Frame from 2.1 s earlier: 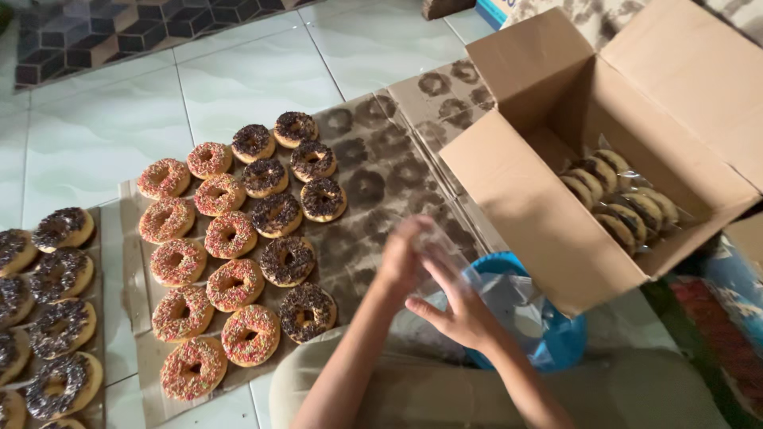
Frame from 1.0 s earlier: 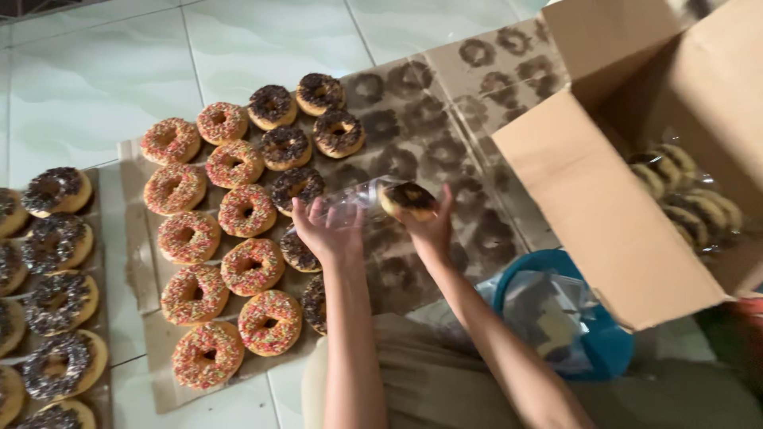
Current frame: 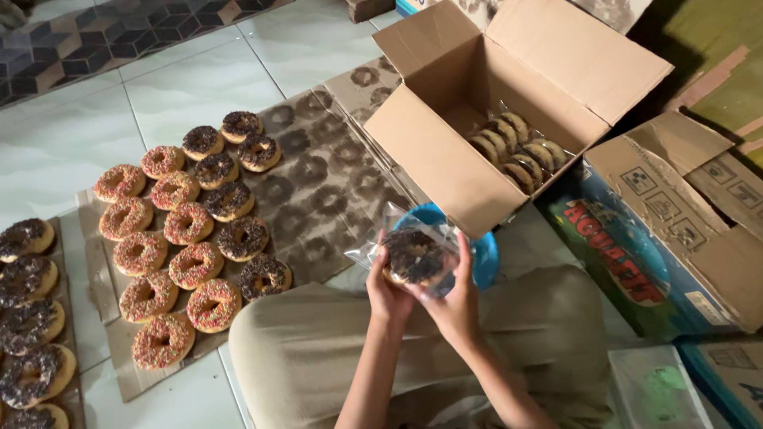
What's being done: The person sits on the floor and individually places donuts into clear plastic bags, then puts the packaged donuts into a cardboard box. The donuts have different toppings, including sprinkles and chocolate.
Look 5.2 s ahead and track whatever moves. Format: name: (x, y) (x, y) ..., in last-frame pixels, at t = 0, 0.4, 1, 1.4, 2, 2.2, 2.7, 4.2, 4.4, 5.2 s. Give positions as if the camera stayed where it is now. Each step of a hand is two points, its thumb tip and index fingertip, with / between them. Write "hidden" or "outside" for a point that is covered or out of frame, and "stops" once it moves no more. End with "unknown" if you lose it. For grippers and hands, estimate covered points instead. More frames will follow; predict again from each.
chocolate sprinkle donut: (412, 256) (428, 261) (416, 255) (424, 264) (428, 262) (402, 254) (387, 253) (451, 286) (447, 285) (446, 275)
clear plastic bag: (403, 250) (420, 256) (428, 258) (424, 266) (429, 265) (401, 258) (387, 258) (446, 275) stops
left hand: (382, 250)/(386, 226) (416, 270)/(427, 252) (413, 273)/(414, 250) (379, 256)/(423, 246) (386, 251)/(430, 243) (359, 246)/(399, 231) (349, 251)/(389, 235) (414, 251)/(418, 258) (406, 249)/(410, 253) (402, 260)/(404, 264)
right hand: (410, 285)/(460, 234) (429, 291)/(475, 245) (463, 272)/(461, 270) (436, 316)/(435, 311) (424, 329)/(431, 322) (451, 423)/(457, 420) (448, 305)/(444, 290) (483, 275)/(478, 269) (486, 277)/(480, 274) (483, 257)/(483, 255)

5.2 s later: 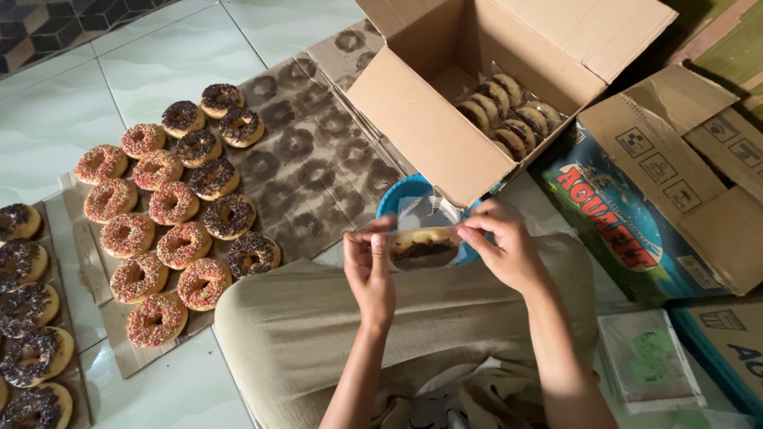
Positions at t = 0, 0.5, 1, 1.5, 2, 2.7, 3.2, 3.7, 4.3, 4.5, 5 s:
chocolate sprinkle donut: (423, 249) (441, 262) (421, 237) (519, 47) (469, 60) stops
clear plastic bag: (423, 247) (441, 258) (422, 232) (516, 48) (469, 58) stops
left hand: (378, 235)/(380, 239) (394, 233)/(417, 228) (372, 215)/(392, 208) (358, 175)/(362, 178) (360, 174)/(369, 182) (344, 178)/(361, 177) (426, 253)/(417, 225) (420, 252)/(414, 235) (402, 238)/(394, 239) (416, 237)/(355, 208) (409, 216)/(411, 212)
right hand: (461, 229)/(461, 227) (465, 225)/(468, 209) (452, 253)/(447, 226) (519, 64)/(528, 55) (480, 55)/(480, 43) (386, 197)/(400, 163) (454, 226)/(456, 228) (457, 227)/(459, 231) (418, 243)/(418, 243) (431, 228)/(431, 224) (472, 209)/(464, 180)

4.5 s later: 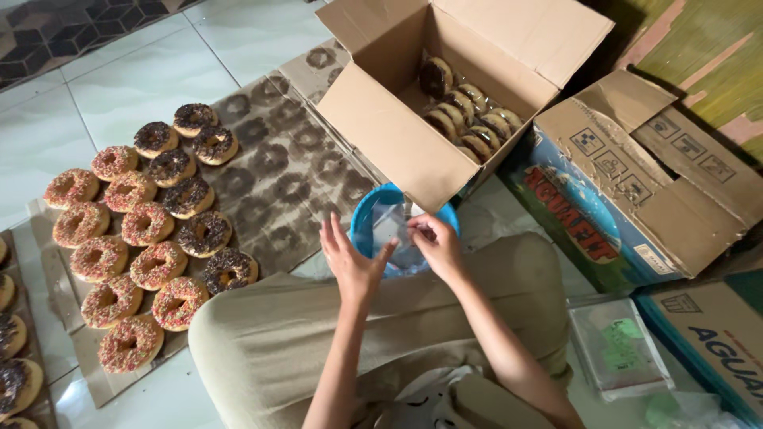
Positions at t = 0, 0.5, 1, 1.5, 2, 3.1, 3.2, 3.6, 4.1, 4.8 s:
chocolate sprinkle donut: (215, 144) (215, 144) (215, 144) (215, 144) (215, 144) (215, 144) (215, 144) (224, 152) (313, 199) (380, 234)
clear plastic bag: (396, 232) (403, 233) (416, 273) (398, 244) (346, 214) (183, 214) (183, 215) (203, 211) (226, 193) (339, 217)
left hand: (392, 240)/(334, 214) (385, 220)/(387, 217) (392, 227)/(370, 204) (382, 217)/(386, 230) (389, 217)/(400, 216) (140, 217)/(157, 216) (137, 221)/(157, 220) (147, 229)/(181, 217) (170, 213)/(198, 209) (308, 234)/(286, 201)
right hand: (408, 232)/(408, 228) (441, 211)/(433, 184) (417, 227)/(411, 226) (426, 234)/(411, 244) (364, 214)/(328, 201) (236, 183)/(251, 144) (226, 180)/(246, 137) (226, 169)/(249, 128) (332, 212)/(350, 171) (389, 258)/(427, 201)

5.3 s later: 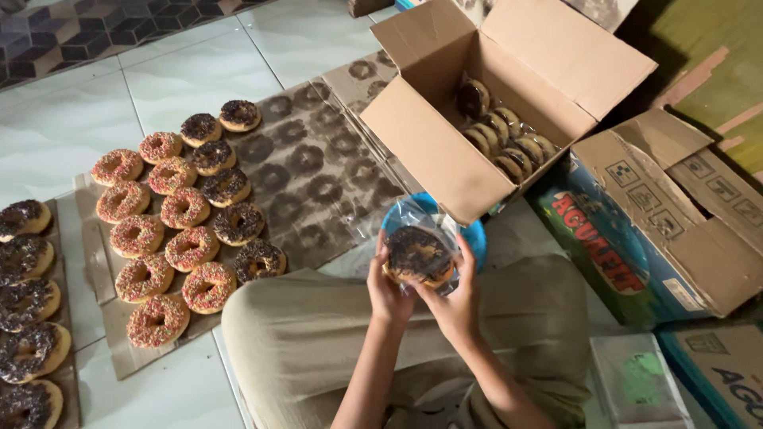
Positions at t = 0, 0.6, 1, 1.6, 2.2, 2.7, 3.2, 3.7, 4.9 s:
chocolate sprinkle donut: (418, 256) (417, 263) (421, 253) (409, 247) (409, 245) (414, 252) (397, 245) (424, 265) (452, 264)
clear plastic bag: (411, 244) (410, 257) (423, 254) (424, 253) (411, 255) (416, 259) (400, 254) (424, 264) (452, 258)
left hand: (384, 254)/(388, 230) (395, 252)/(385, 227) (421, 263)/(418, 241) (418, 262)/(404, 238) (367, 243)/(412, 230) (376, 244)/(422, 237) (361, 237)/(398, 225) (396, 247)/(415, 248) (419, 235)/(418, 237)
right hand: (413, 278)/(460, 236) (420, 301)/(458, 257) (430, 293)/(466, 251) (460, 268)/(452, 267) (424, 303)/(422, 293) (411, 315)/(417, 312) (454, 291)/(461, 296) (446, 266)/(452, 265) (489, 261)/(482, 251)

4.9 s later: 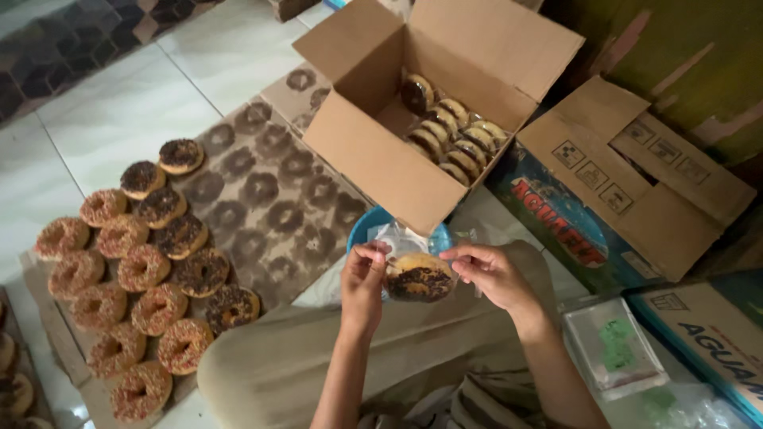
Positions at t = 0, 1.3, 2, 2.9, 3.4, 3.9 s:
chocolate sprinkle donut: (418, 278) (394, 252) (453, 128) (407, 108) stops
clear plastic bag: (418, 269) (396, 248) (451, 125) (405, 105) stops
left hand: (380, 255)/(379, 257) (344, 234)/(366, 228) (352, 208)/(351, 196) (394, 263)/(389, 264) (370, 256)/(370, 261) (392, 270)/(366, 249)
right hand: (455, 266)/(446, 257) (476, 216)/(483, 206) (446, 141)/(456, 135) (409, 101)/(418, 86) (405, 208)/(414, 227) (399, 248)/(402, 246)

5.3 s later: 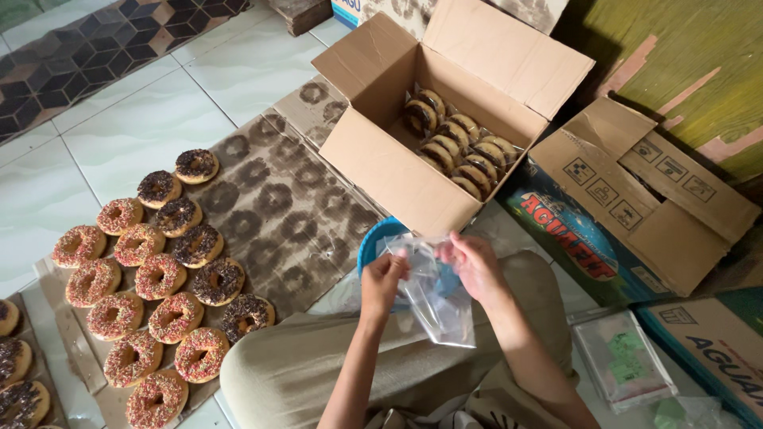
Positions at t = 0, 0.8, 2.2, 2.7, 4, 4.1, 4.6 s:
chocolate sprinkle donut: (195, 166) (195, 166) (195, 166) (195, 166) (196, 164) (200, 166) (299, 246)
clear plastic bag: (432, 290) (416, 288) (379, 260) (324, 253) (240, 235) (238, 234) (261, 226)
left hand: (405, 252)/(403, 269) (418, 274)/(437, 262) (354, 241)/(362, 234) (286, 233)/(308, 237) (200, 240)/(222, 226) (199, 241)/(220, 227) (208, 238)/(236, 226)
right hand: (457, 236)/(463, 261) (446, 275)/(398, 284) (427, 306)/(410, 298) (452, 252)/(438, 249) (203, 183)/(215, 143) (208, 185)/(222, 147) (301, 261)/(321, 227)

